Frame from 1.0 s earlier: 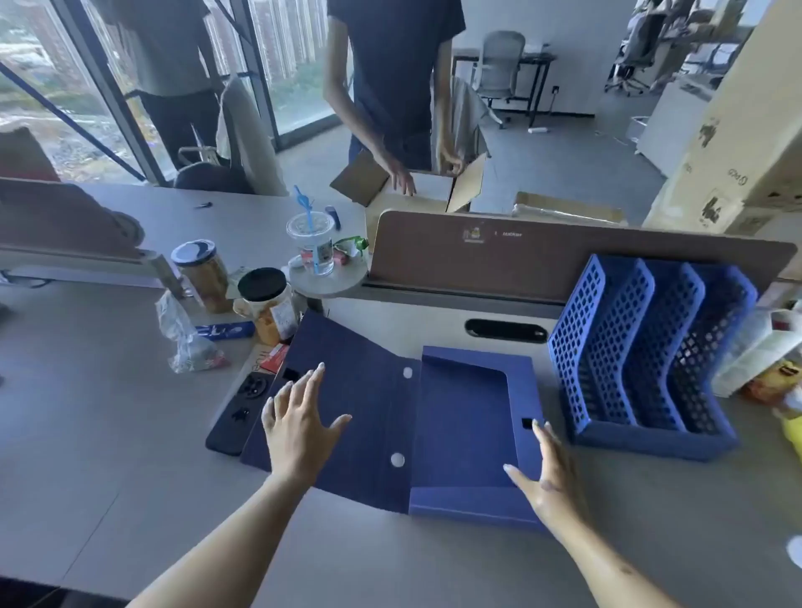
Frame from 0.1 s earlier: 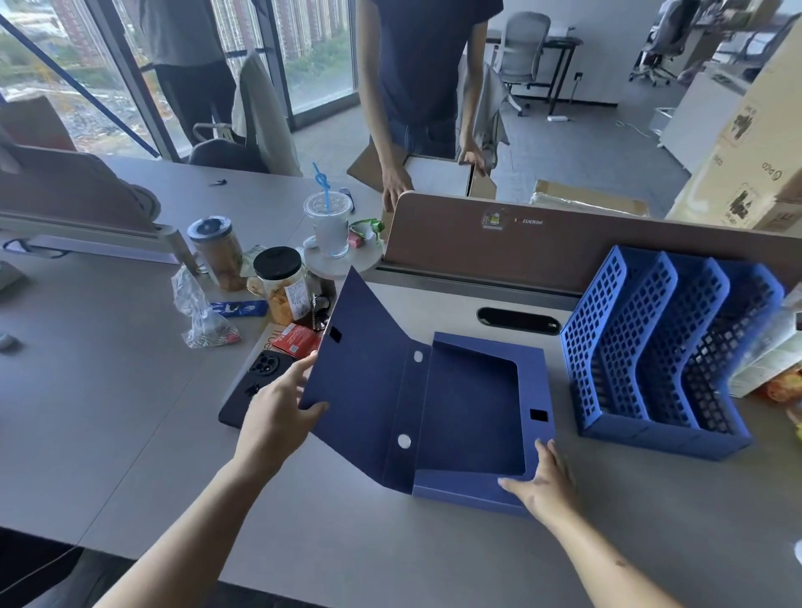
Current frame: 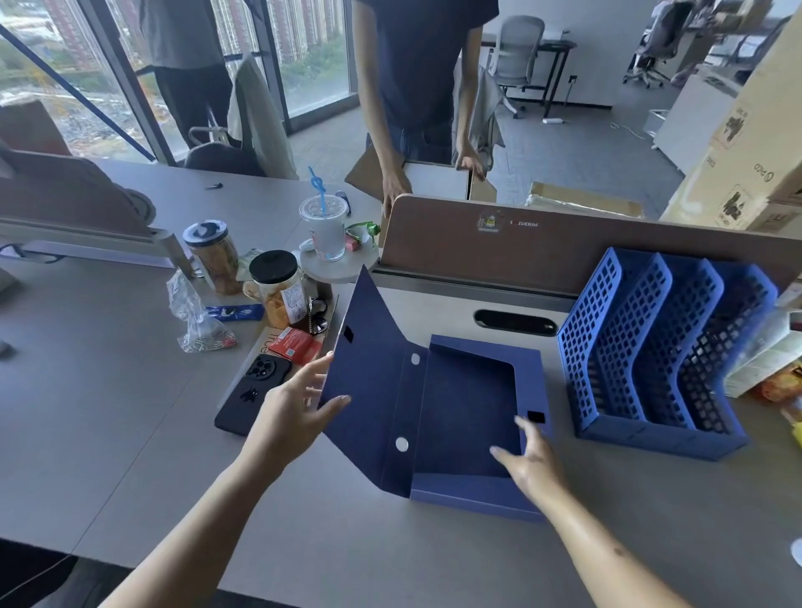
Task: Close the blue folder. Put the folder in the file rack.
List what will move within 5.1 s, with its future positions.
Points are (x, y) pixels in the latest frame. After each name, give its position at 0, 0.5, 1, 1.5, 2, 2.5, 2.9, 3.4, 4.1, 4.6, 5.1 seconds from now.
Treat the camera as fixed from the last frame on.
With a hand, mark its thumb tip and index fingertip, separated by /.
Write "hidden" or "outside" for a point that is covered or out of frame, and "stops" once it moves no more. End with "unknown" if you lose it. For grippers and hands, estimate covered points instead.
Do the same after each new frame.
blue box folder: (439, 414) (462, 415) (478, 410) (491, 418) (495, 422) (493, 421) (487, 403) (557, 310) (765, 336) (719, 303) (680, 298)
left hand: (348, 398)/(335, 351) (431, 407)/(418, 359) (470, 420)/(416, 371) (477, 432)/(431, 385) (482, 435)/(439, 387) (481, 435)/(441, 385) (475, 420)/(435, 369) (528, 347)/(483, 277) (738, 319)/(685, 242) (737, 294)/(705, 211) (677, 328)/(680, 236)
right hand: (491, 447)/(514, 418) (445, 371)/(458, 336) (534, 431)/(538, 392) (545, 453)/(551, 421) (538, 453)/(555, 425) (539, 445)/(548, 415) (532, 431)/(546, 395) (635, 315)/(653, 285) outside (710, 335)/(771, 325) (650, 362)/(696, 352)

